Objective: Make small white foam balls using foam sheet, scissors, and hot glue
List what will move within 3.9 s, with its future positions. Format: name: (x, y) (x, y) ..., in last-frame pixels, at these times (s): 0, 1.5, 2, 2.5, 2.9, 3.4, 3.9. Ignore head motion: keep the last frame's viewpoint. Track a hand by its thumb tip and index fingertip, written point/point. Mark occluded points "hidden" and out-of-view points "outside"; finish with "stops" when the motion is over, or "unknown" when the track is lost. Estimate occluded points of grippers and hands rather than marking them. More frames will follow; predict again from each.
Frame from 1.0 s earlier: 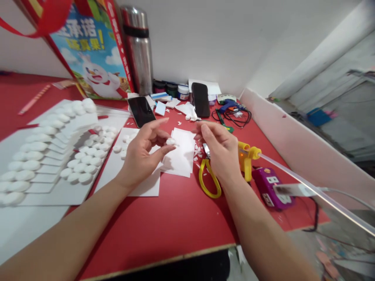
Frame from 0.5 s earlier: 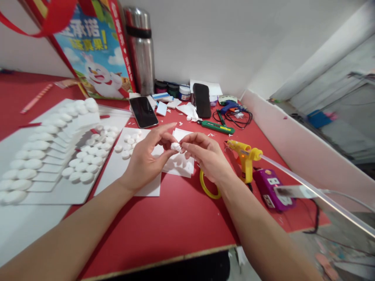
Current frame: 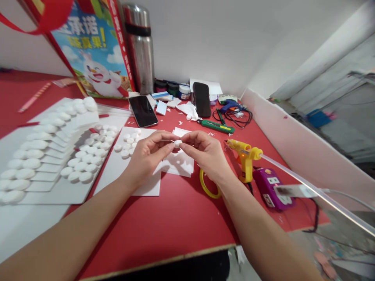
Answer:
scissors with yellow and red handles: (209, 181) (209, 181) (209, 181) (209, 181) (209, 181) (209, 181) (209, 167)
left hand: (177, 144)/(180, 139) (178, 143)/(176, 140) (178, 144)/(175, 141) (182, 149)/(178, 142) (181, 149)/(182, 143) (184, 151)/(182, 144) (180, 148)/(177, 142)
right hand: (178, 145)/(182, 142) (178, 145)/(179, 144) (179, 145)/(179, 146) (181, 145)/(180, 144) (180, 145)/(183, 147) (181, 147)/(182, 148) (206, 155)/(209, 157)

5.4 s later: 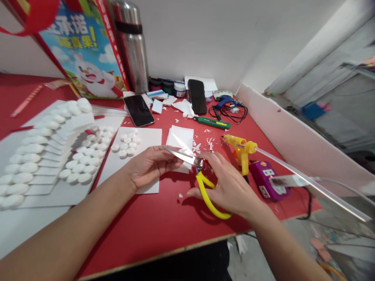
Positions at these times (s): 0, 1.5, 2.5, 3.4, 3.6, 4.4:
small white foam ball: hidden hidden (183, 150) (170, 139) (169, 139) (172, 140)
scissors with yellow and red handles: (202, 175) (208, 185) (208, 162) (207, 179) stops
left hand: (178, 157)/(181, 151) (181, 162)/(186, 160) (180, 151)/(182, 145) (171, 140)/(170, 137) (168, 140)/(167, 137) (169, 130)/(173, 141)
right hand: (186, 192)/(196, 158) (201, 191)/(204, 172) (205, 163)/(214, 163) (181, 145)/(167, 138) (184, 146)/(169, 142) (172, 141)/(173, 139)

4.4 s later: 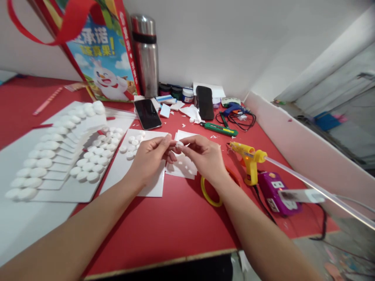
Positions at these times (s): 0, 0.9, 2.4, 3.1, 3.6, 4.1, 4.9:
small white foam ball: (179, 145) (182, 144) (183, 145) (181, 143) (182, 146) (181, 145) (188, 143)
left hand: (176, 135)/(179, 146) (183, 146)/(183, 142) (182, 150)/(184, 138) (182, 144)/(180, 151) (182, 147)/(181, 151) (179, 149)/(181, 146) (180, 143)/(177, 152)
right hand: (178, 146)/(179, 144) (186, 140)/(185, 142) (183, 145)/(187, 145) (183, 141)/(185, 141) (178, 146)/(185, 146) (179, 149)/(181, 147) (188, 142)/(190, 142)

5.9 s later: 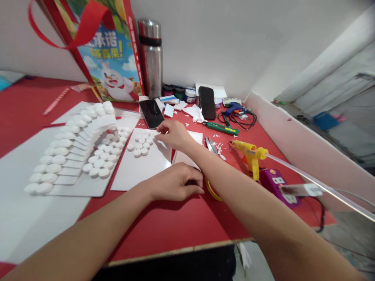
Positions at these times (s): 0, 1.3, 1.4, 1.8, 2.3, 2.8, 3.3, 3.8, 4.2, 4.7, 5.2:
left hand: (203, 193)/(199, 197) (189, 144)/(188, 158) (188, 144)/(187, 158) (187, 143)/(187, 141) (194, 154)/(198, 140) (192, 155)/(197, 137) (188, 156)/(192, 129) (190, 156)/(196, 130) (185, 151)/(189, 131) (188, 162)/(197, 137) (190, 161)/(199, 141)
right hand: (157, 137)/(157, 134) (186, 145)/(199, 150) (188, 144)/(199, 150) (194, 136)/(195, 142) (187, 140)/(186, 140) (214, 122)/(210, 139) (191, 137)/(189, 142) (202, 130)/(199, 136) (197, 137)/(196, 144) (202, 131)/(205, 136) (202, 131)/(202, 135)

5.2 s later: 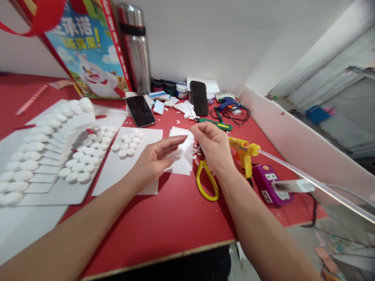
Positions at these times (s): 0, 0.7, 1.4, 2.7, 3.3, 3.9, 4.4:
left hand: (178, 161)/(187, 138) (172, 152)/(179, 136) (167, 148)/(173, 131) (172, 150)/(176, 137) (165, 144)/(170, 133) (178, 144)/(179, 146) (176, 140)/(174, 145)
right hand: (191, 128)/(191, 132) (186, 132)/(185, 133) (193, 126)/(195, 135) (213, 119)/(212, 133) (209, 124)/(211, 122) (172, 145)/(182, 149) (174, 140)/(179, 147)

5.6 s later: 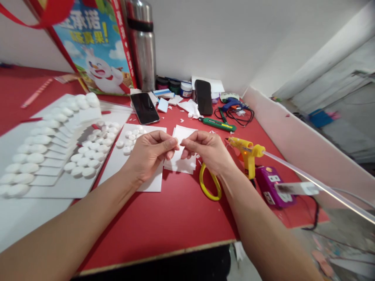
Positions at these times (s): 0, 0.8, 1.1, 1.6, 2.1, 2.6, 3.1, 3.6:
thin white rectangular sheet: (180, 153) (189, 138) (186, 134) (191, 159) (185, 146) (189, 152) (206, 135) (203, 137)
left hand: (181, 139)/(173, 145) (167, 126)/(170, 122) (172, 129)/(178, 125) (185, 147)/(179, 146) (174, 138)/(174, 136) (167, 137)/(174, 132) (172, 137)/(171, 128) (167, 137)/(166, 137)
right hand: (180, 141)/(184, 149) (196, 129)/(197, 133) (210, 119)/(212, 122) (195, 127)/(186, 142) (191, 140)/(186, 131) (195, 138)/(189, 138) (217, 127)/(211, 122) (216, 128)/(208, 124)

